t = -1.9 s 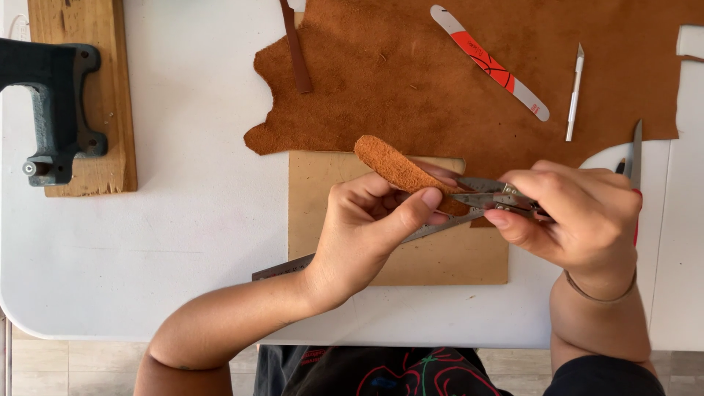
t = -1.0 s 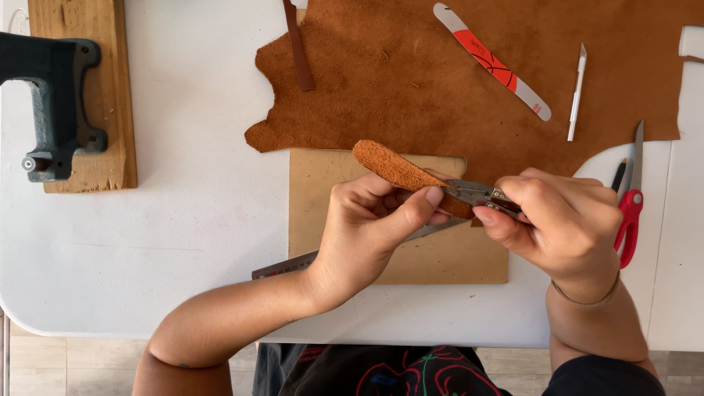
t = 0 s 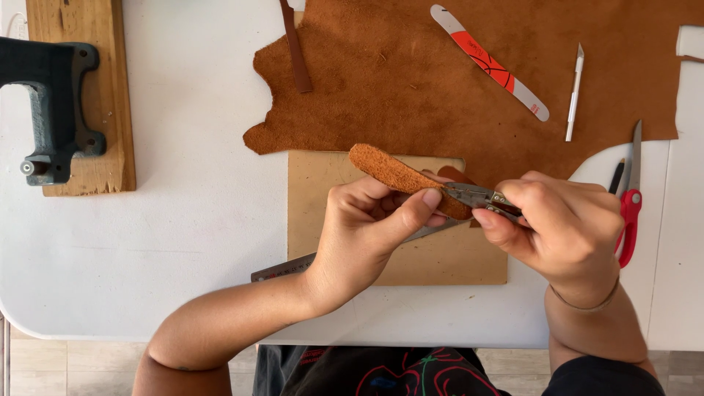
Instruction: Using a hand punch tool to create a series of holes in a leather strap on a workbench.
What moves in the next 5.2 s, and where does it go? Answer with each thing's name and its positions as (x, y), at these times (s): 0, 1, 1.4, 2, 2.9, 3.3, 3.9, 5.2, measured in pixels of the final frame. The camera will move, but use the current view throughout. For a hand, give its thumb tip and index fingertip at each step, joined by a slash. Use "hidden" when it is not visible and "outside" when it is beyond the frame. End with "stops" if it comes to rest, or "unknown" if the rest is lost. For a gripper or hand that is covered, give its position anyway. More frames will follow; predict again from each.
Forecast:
tan suede leather strap: (424, 184) (430, 188) (449, 192) (441, 193) (444, 195) (444, 188) (445, 196) (446, 202)
left hand: (433, 197)/(448, 188) (439, 203)/(450, 196) (439, 195)/(460, 169) (436, 200)/(444, 193) (443, 208)/(455, 198) (428, 193)/(442, 192) (427, 194)/(442, 188) (430, 198)/(449, 204)

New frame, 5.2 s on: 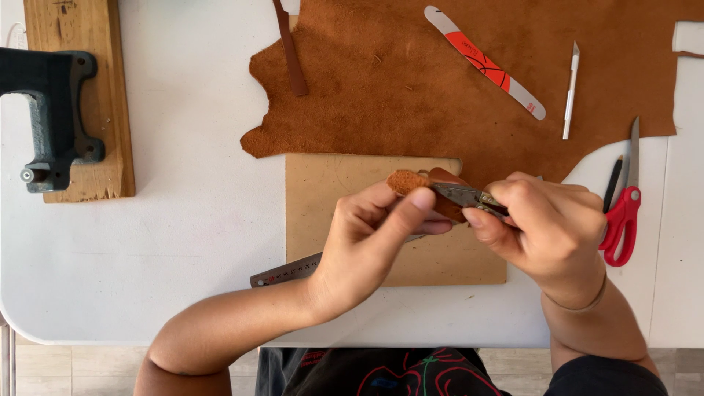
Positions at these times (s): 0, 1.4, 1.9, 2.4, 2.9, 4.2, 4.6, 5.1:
tan suede leather strap: (440, 202) (451, 217) (446, 217) (445, 218) (448, 209) (451, 221) (449, 222) (444, 212)
metal thread snips: (482, 200) (506, 218) (496, 212) (490, 213) (498, 202) (488, 208) (482, 207) (479, 185)
left hand: (424, 200)/(443, 205) (437, 213)/(446, 205) (435, 211)/(444, 203) (436, 213)/(442, 203) (431, 200)/(445, 211) (438, 209)/(449, 231) (435, 208)/(454, 227) (445, 222)/(437, 130)
right hand: (477, 212)/(500, 201) (499, 222)/(527, 217) (490, 217)/(516, 214) (483, 225)/(511, 217) (495, 211)/(520, 208) (482, 218)/(508, 209) (477, 218)/(505, 209) (448, 208)/(461, 191)

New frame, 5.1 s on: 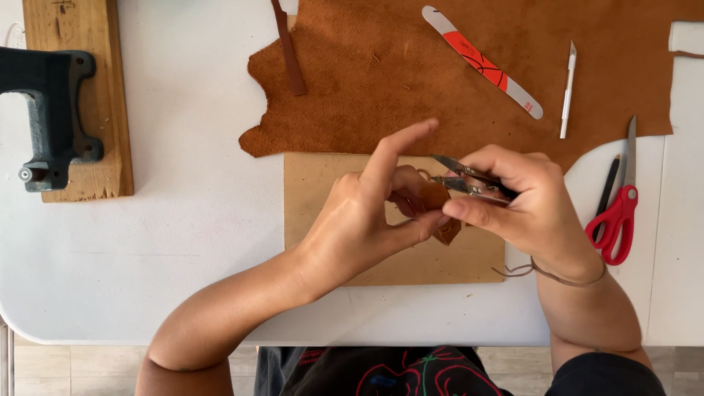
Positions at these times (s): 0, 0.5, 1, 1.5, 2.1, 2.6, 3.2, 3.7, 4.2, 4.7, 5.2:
tan suede leather strap: (440, 209) (444, 169) (420, 175) (391, 172) (399, 192) (398, 193) (399, 194) (403, 203) (389, 185) (399, 187) (398, 189)
metal thread snips: (475, 183) (515, 153) (506, 174) (507, 195) (496, 222) (502, 222) (498, 228) (514, 227) (500, 216) stops
left hand: (441, 219)/(433, 127) (432, 174)/(443, 170) (434, 218)/(462, 205) (417, 192)/(427, 193) (430, 216)/(433, 208) (428, 218)/(430, 207) (431, 220)/(437, 211) (449, 233)/(458, 219) (428, 212)/(417, 170) (433, 218)/(432, 176) (434, 217)/(432, 177)
right hand: (445, 205)/(457, 189) (494, 161)/(488, 161) (475, 178)/(475, 191) (500, 209)/(510, 184) (490, 229)/(502, 214) (497, 231)/(516, 210) (494, 236)/(514, 224) (485, 232)/(487, 215) (491, 224)/(513, 201) (497, 230)/(522, 213) (492, 230)/(520, 217)

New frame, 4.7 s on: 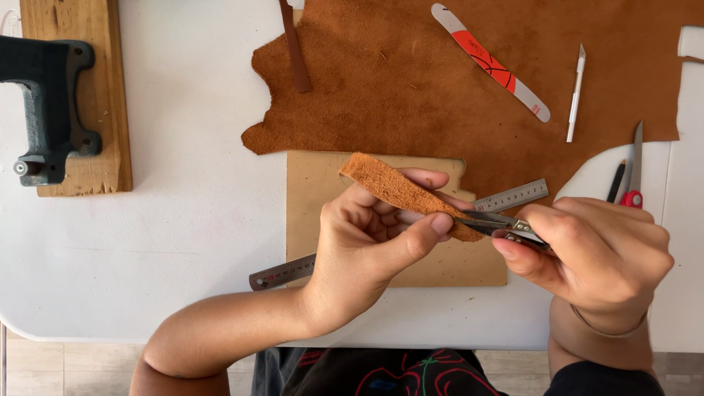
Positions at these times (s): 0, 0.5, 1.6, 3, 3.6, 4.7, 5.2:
metal thread snips: (510, 228) (507, 228) (500, 228) (524, 207) (510, 224) (494, 221) (506, 217)
left hand: (444, 226)/(444, 183) (446, 226)/(443, 184) (448, 227)/(444, 186) (434, 208)/(440, 194) (441, 220)/(430, 178) (443, 220)/(429, 185) (441, 215)/(449, 192)
right hand: (507, 238)/(532, 221) (503, 239)/(530, 226) (493, 237)/(519, 226) (525, 223)/(532, 188) (506, 235)/(527, 217) (487, 237)/(515, 217) (483, 225)/(486, 216)

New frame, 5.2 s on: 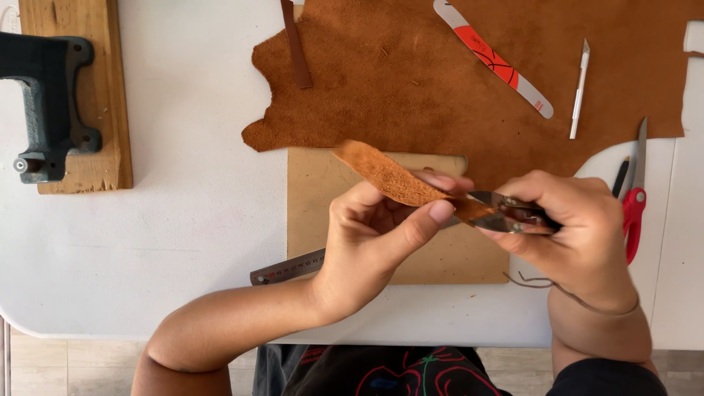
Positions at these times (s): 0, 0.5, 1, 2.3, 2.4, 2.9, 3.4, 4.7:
metal thread snips: (508, 213) (515, 211) (505, 213) (495, 214) (497, 213) (509, 216) (499, 219) (483, 216)
left hand: (443, 211)/(450, 188) (440, 213)/(427, 180) (442, 212)/(433, 171) (444, 214)/(434, 179) (447, 216)/(436, 175) (439, 216)/(423, 151) (437, 215)/(419, 163) (431, 212)/(408, 149)
right hand: (485, 222)/(488, 212) (511, 217)/(531, 199) (505, 221)/(528, 211) (493, 226)/(523, 219) (495, 223)/(525, 219) (507, 226)/(528, 213) (496, 231)/(520, 218) (472, 232)/(508, 214)

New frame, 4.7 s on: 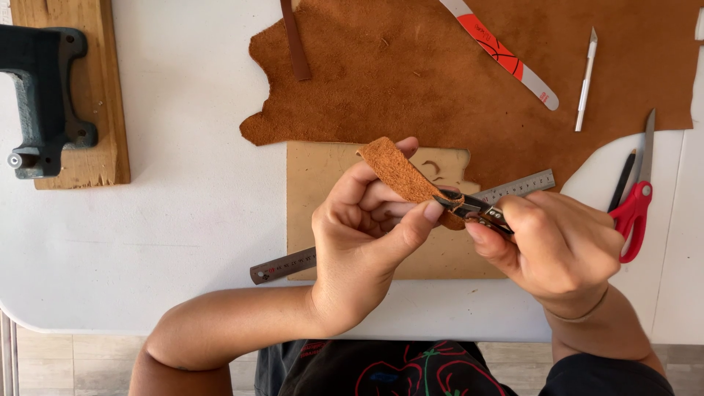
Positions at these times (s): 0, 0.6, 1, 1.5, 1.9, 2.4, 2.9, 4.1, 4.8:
tan suede leather strap: (411, 183) (408, 179) (419, 175) (421, 198) (430, 202) (414, 179) stops
metal thread snips: (486, 213) (477, 213) (515, 205) (562, 232) (573, 229) (537, 191) (516, 208) (497, 209) (520, 217)
left hand: (433, 210)/(409, 145) (430, 206)/(403, 138) (428, 202)/(408, 134) (438, 214)/(445, 212) (436, 217)/(433, 193) (442, 199)/(431, 184) (446, 212)/(438, 160) (447, 215)/(433, 137) (442, 212)/(438, 152)
right hand: (475, 231)/(512, 212) (470, 234)/(500, 205) (477, 215)/(490, 206) (502, 227)/(524, 216) (524, 232)/(542, 227) (531, 213)/(544, 169) (516, 217)/(534, 199) (502, 221)/(528, 208) (511, 221)/(538, 209)

